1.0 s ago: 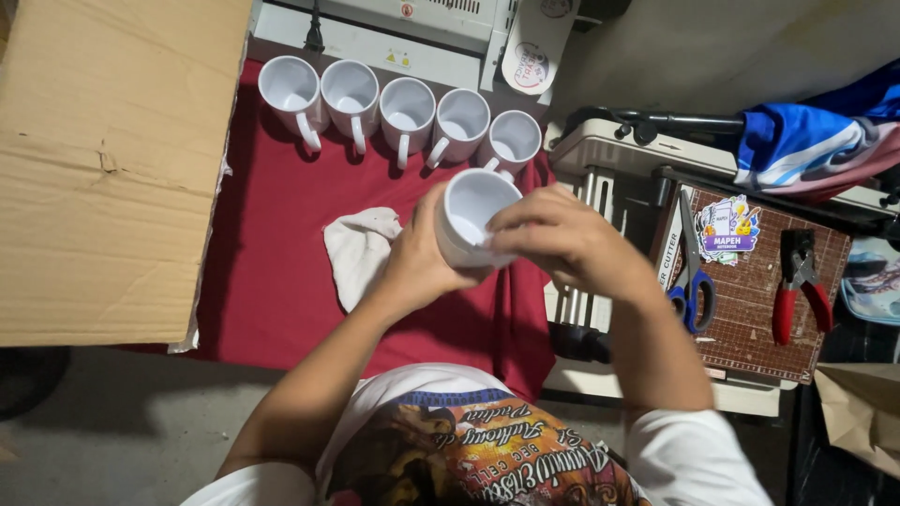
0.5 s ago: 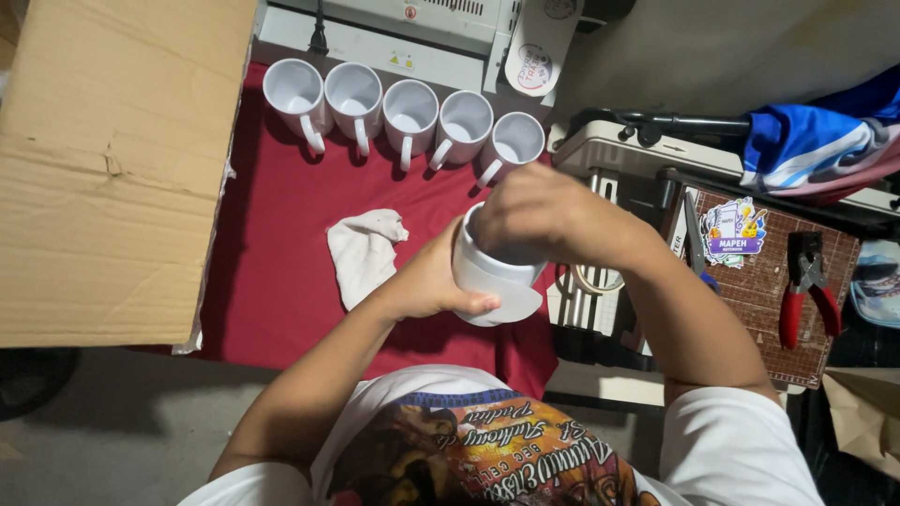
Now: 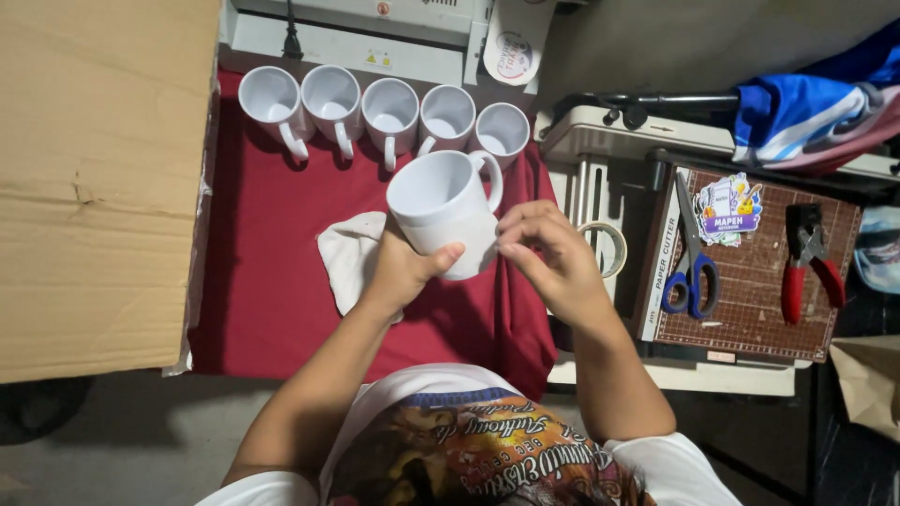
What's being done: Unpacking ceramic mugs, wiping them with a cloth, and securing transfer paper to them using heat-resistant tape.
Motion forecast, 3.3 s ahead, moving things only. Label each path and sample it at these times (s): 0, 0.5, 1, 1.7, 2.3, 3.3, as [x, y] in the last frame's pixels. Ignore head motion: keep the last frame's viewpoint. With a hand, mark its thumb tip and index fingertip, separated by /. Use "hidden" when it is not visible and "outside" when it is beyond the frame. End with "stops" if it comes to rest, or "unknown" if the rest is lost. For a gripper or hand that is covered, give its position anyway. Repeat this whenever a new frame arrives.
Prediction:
white ceramic mug with transfer paper: [443, 214] [442, 217] [444, 218] [454, 236] [461, 275] [484, 206]
left hand: [462, 249]/[440, 194] [463, 258]/[440, 199] [467, 264]/[438, 199] [463, 293]/[451, 215] [436, 306]/[456, 244] [459, 226]/[461, 191]
right hand: [505, 251]/[504, 247] [491, 235]/[494, 227] [493, 236]/[499, 227] [493, 260]/[521, 183] [497, 281]/[495, 290] [475, 237]/[464, 238]

